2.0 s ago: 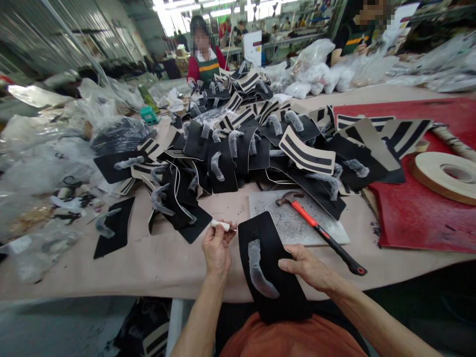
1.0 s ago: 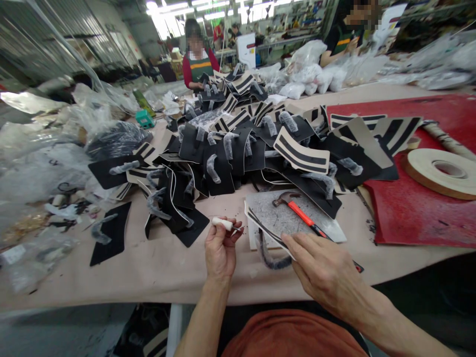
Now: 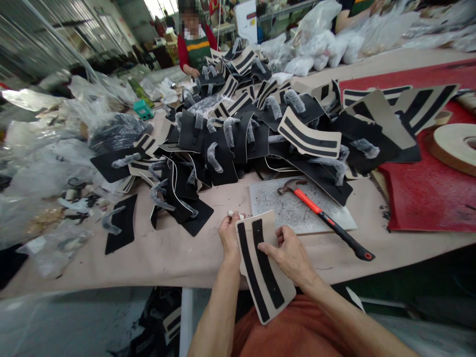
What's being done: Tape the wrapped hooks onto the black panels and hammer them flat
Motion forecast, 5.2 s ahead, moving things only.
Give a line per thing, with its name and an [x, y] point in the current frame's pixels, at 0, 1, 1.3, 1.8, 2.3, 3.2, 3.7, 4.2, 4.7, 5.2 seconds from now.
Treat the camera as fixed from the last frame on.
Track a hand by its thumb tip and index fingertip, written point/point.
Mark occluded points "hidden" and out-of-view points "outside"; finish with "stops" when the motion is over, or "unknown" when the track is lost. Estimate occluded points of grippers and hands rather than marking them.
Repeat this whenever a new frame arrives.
black and beige panel with wrapped handle: [264, 266] [279, 272] [280, 272] [280, 272] [280, 271] [275, 268] [275, 270] [278, 270] [280, 268] [278, 231]
claw hammer with orange and black handle: [323, 215] [323, 215] [323, 215] [323, 215] [326, 216] [319, 238] [326, 239] [325, 220] [320, 220] [320, 220]
small white-wrapped punch tool: [232, 214] [255, 219] [259, 221] [261, 221] [264, 222] [264, 225] [265, 226] [267, 224] [248, 212] [225, 229]
left hand: [238, 211]/[240, 216] [257, 219]/[257, 216] [262, 221]/[261, 218] [265, 223]/[266, 220] [268, 226]/[269, 225] [268, 229]/[268, 229] [268, 230]/[270, 227] [269, 228]/[270, 229] [249, 211]/[250, 216] [228, 227]/[228, 228]
right hand: [262, 242]/[276, 238] [279, 237]/[281, 246] [279, 237]/[280, 245] [280, 236]/[281, 244] [310, 224]/[316, 221] [319, 241]/[328, 247] [323, 247]/[332, 253] [322, 222]/[327, 229] [286, 265]/[276, 250] [290, 228]/[284, 217]

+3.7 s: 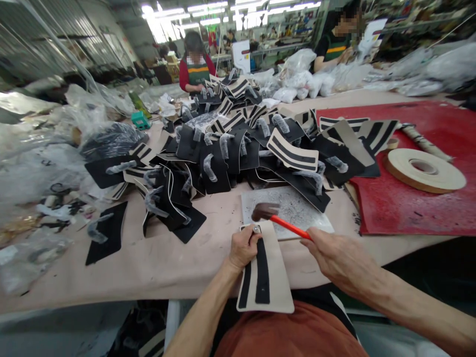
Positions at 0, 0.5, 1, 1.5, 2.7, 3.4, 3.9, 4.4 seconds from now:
black and beige panel with wrapped handle: [265, 270] [267, 270] [269, 268] [266, 231] hidden hidden hidden hidden
black and beige panel with wrapped handle: [164, 202] [164, 202] [164, 202] [164, 202] [164, 202] [163, 205] [237, 223] [259, 238]
claw hammer with orange and black handle: [306, 236] [307, 223] stops
small white-wrapped punch tool: [256, 229] [257, 228] [240, 216] [218, 233] hidden [215, 234] [219, 234] [220, 234]
left hand: [258, 233]/[260, 230] [259, 231]/[260, 232] [241, 215]/[242, 221] [221, 231]/[221, 232] stops
right hand: [303, 242]/[311, 248] [304, 223]/[308, 230] [274, 265]/[265, 252] [276, 227]/[272, 219] [207, 233]/[205, 237] [178, 221]/[176, 223] [243, 219]/[248, 225] [263, 242]/[267, 251]

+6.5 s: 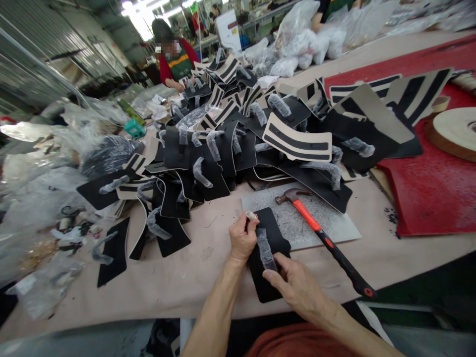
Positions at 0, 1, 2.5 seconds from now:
black and beige panel with wrapped handle: [267, 254] [265, 265] [265, 267]
claw hammer with orange and black handle: [319, 232] [305, 224] [313, 221]
right hand: [267, 268]/[271, 271] [301, 231]/[313, 238] [308, 221]/[315, 230]

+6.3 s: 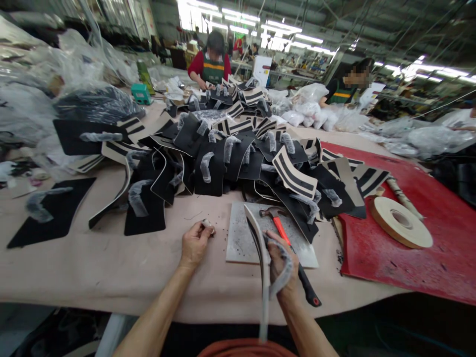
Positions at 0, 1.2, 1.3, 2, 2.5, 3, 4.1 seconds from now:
black and beige panel with wrapped handle: [264, 266] [243, 267] [243, 268] [245, 273] stops
claw hammer with orange and black handle: [289, 246] [289, 246] [289, 246] [289, 253] [293, 248] [290, 260] [293, 247]
small white-wrapped punch tool: [207, 227] [235, 229] [235, 229] [238, 231] [238, 231] [239, 235] [241, 231]
left hand: [212, 227]/[211, 228] [238, 231]/[239, 228] [238, 231]/[239, 228] [240, 234]/[242, 235] stops
right hand: [269, 249]/[264, 238] [246, 258]/[237, 248] [246, 258]/[236, 248] [289, 258]/[290, 253] [284, 249]/[289, 258] [282, 253]/[287, 263] [272, 252]/[265, 234]

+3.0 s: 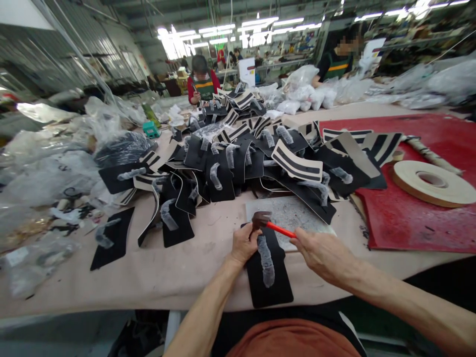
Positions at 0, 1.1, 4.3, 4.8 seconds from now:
black and beige panel with wrapped handle: [267, 263] [267, 261] hidden [274, 232]
claw hammer with orange and black handle: [299, 238] [304, 229] [309, 237] [309, 237]
small white-wrapped punch tool: [255, 228] [256, 224] [235, 227] [215, 228]
left hand: [257, 229]/[259, 230] [258, 228]/[259, 227] [236, 226]/[234, 223] [217, 226]/[215, 226]
right hand: [292, 234]/[300, 242] [288, 237]/[278, 222] unknown

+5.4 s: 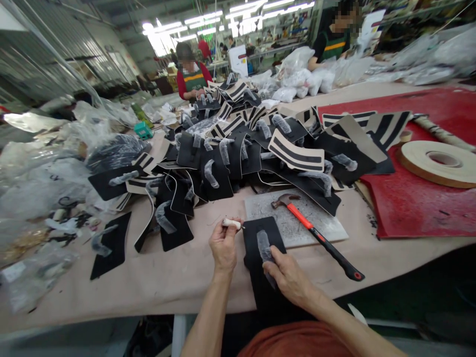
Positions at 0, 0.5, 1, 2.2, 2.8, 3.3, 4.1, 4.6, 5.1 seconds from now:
black and beige panel with wrapped handle: [268, 262] [264, 259] [264, 256] [266, 264] [266, 263] [266, 265] [266, 266] [265, 263] [318, 236]
claw hammer with orange and black handle: [314, 231] [314, 231] [314, 231] hidden [315, 227] [299, 247] [311, 231] stops
small white-wrapped punch tool: [232, 224] [245, 222] [250, 221] [256, 222] [256, 223] [256, 224] [256, 225] [227, 204] [224, 228]
left hand: [233, 223]/[233, 220] [247, 221]/[247, 220] [252, 222]/[253, 220] [258, 227]/[262, 227] [258, 228]/[262, 228] [258, 228]/[262, 229] [258, 228]/[262, 229] [231, 203]/[234, 206] [226, 229]/[226, 227]

